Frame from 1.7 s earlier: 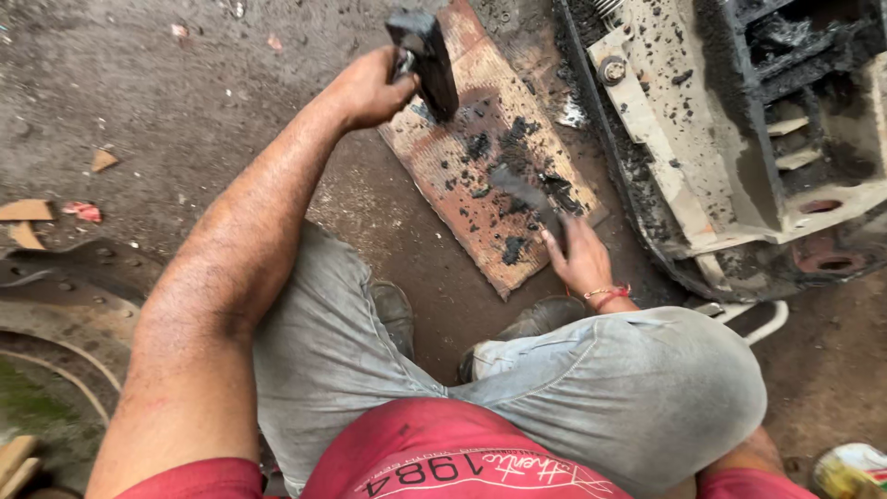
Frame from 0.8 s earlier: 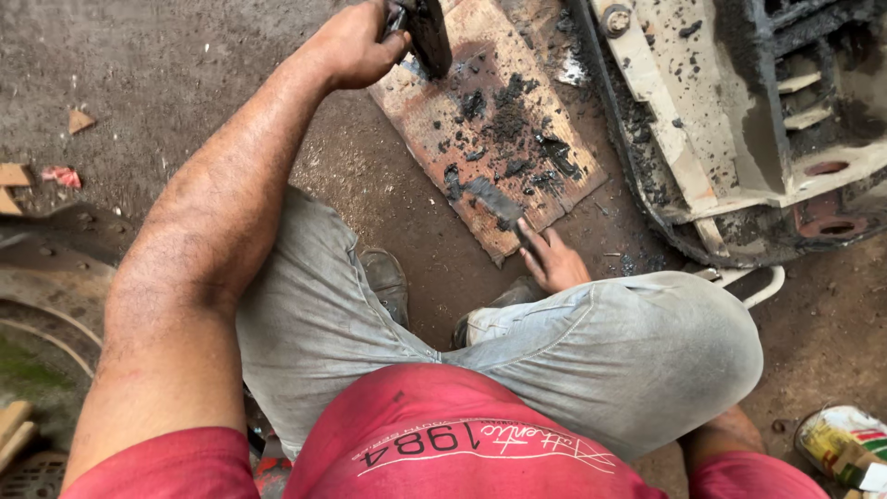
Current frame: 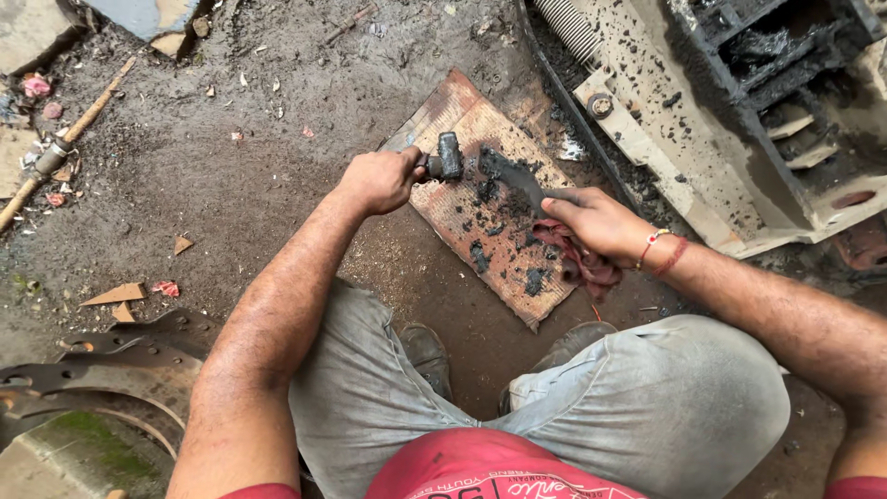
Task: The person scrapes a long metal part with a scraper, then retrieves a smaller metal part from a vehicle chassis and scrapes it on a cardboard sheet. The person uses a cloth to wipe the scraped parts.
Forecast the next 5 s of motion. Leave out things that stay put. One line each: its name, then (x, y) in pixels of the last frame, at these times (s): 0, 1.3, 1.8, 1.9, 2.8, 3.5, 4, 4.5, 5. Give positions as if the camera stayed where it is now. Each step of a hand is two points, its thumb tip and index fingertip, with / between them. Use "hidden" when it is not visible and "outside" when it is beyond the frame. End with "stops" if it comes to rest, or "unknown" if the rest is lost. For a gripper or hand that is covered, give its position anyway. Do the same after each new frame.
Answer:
long greasy metal part: (445, 159) (447, 145) (450, 153) (449, 149) (457, 143) (460, 148) (458, 144) (449, 138) (448, 140)
flat metal scraper: (520, 180) (499, 135) (484, 151) (505, 145) (526, 171) (523, 165) (507, 167) (527, 158) (516, 155)
dark red cloth: (579, 258) (574, 204) (531, 183) (554, 197) (596, 235) (601, 219) (563, 224) (588, 241) (583, 235)
left hand: (423, 170)/(411, 168) (429, 164)/(412, 163) (430, 168)/(413, 163) (432, 164)/(415, 160) (444, 166)/(424, 162) (447, 170)/(427, 164) (442, 163)/(427, 154) (434, 160)/(416, 157) (434, 162)/(417, 158)
right hand: (551, 208)/(542, 210) (518, 155)/(528, 167) (498, 148)/(509, 162) (525, 158)/(527, 175) (550, 185)/(551, 193) (549, 177)/(560, 195) (523, 180)/(530, 197) (550, 183)/(552, 191) (539, 182)/(536, 180)

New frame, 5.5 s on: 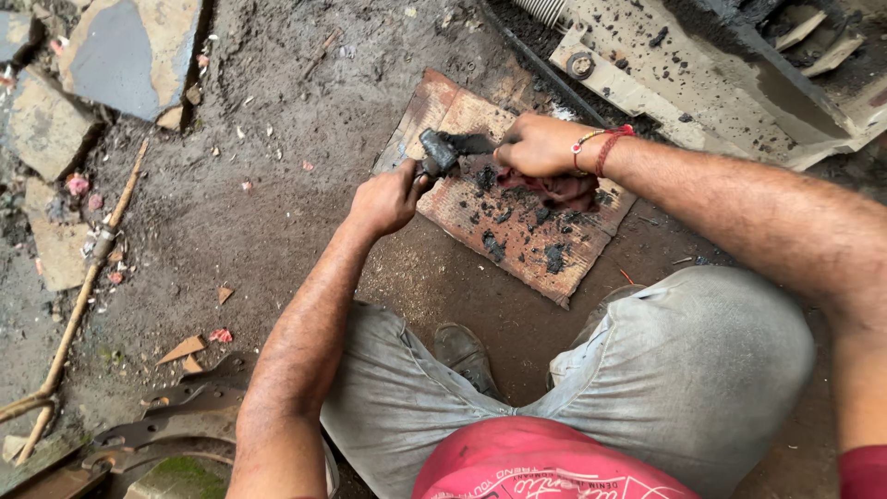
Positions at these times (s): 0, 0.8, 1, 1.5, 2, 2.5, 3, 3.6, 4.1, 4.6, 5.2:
flat metal scraper: (475, 144) (556, 255) (567, 268) (598, 251) (535, 162) (490, 162) (484, 145) (496, 144) (571, 150) (482, 140) (463, 148)
dark red cloth: (552, 189) (619, 289) (631, 309) (630, 298) (622, 230) (550, 207) (530, 187) hidden hidden hidden hidden
left hand: (424, 180)/(411, 181) (419, 192)/(411, 180) (420, 190)/(413, 182) (422, 192)/(414, 178) (426, 182)/(427, 187) (423, 171)/(428, 186) (435, 171)/(432, 180) (435, 185)/(432, 182) (432, 181)/(425, 172) (441, 185)/(435, 181) (443, 180)/(438, 184)
right hand: (496, 154)/(507, 163) (590, 261)/(589, 268) (599, 277)/(600, 292) (629, 287)/(633, 275) (577, 187)/(589, 205) (526, 182)/(551, 194) (522, 177)/(522, 155) (542, 168)/(547, 164) (576, 179)/(586, 165) (514, 167)/(537, 172) (496, 164)/(531, 171)

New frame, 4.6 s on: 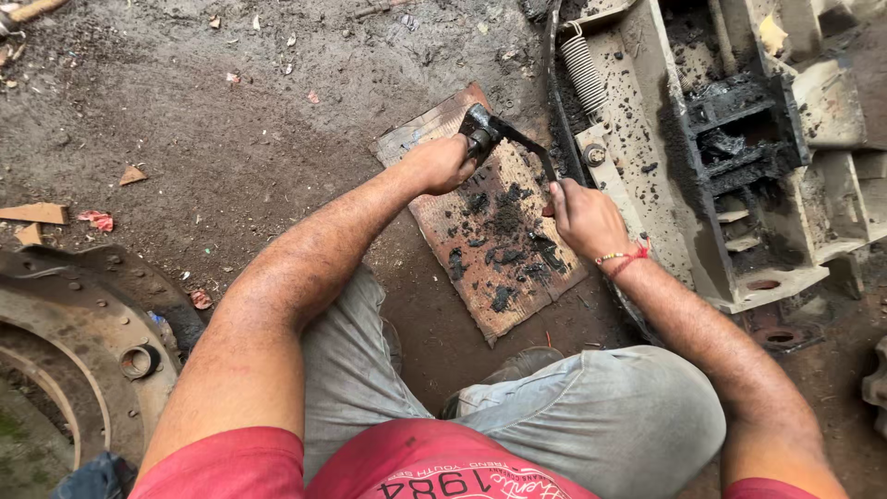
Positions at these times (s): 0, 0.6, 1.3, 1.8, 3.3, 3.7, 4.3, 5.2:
long greasy metal part: (478, 132) (478, 134) (456, 106) (419, 144) (423, 148) (422, 149) (424, 154) (423, 156)
flat metal scraper: (535, 150) (528, 147) (573, 153) (523, 159) (479, 175) (468, 176) (429, 132) (446, 128)
dark red cloth: hidden hidden (609, 242) (569, 241) (553, 176) (556, 181) hidden hidden
left hand: (465, 167)/(457, 161) (470, 164)/(459, 165) (450, 99)/(442, 107) (432, 189)/(431, 187) (454, 200)/(444, 184) (451, 202)/(442, 187) (449, 198)/(439, 185) (453, 200)/(447, 195)
right hand: (553, 187)/(563, 201) (555, 177)/(572, 198) (605, 187)/(595, 219) (552, 187)/(551, 220) (503, 193)/(509, 169) (503, 191)/(494, 164) (446, 155)/(455, 131) (449, 145)/(463, 119)

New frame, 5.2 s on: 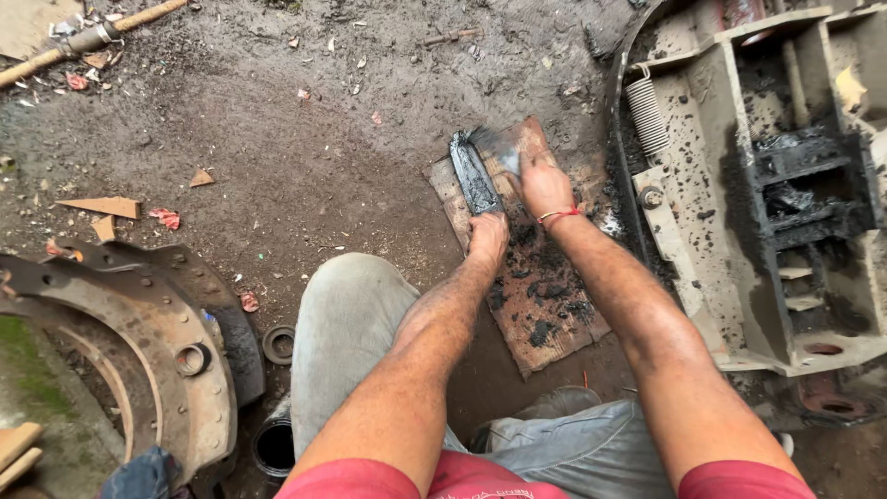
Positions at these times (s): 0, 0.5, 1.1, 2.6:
long greasy metal part: (474, 177) (478, 165) (475, 164) (542, 181)
flat metal scraper: (504, 157) (556, 191) (559, 198) (598, 211)
dark red cloth: hidden (588, 254) (593, 252) (703, 253)
left hand: (499, 225)/(493, 219) (495, 217)/(493, 217) (488, 218)/(486, 213) (529, 162)/(527, 173)
right hand: (506, 174)/(523, 149) (568, 212)/(571, 226) (574, 213)/(574, 236) (622, 230)/(640, 244)

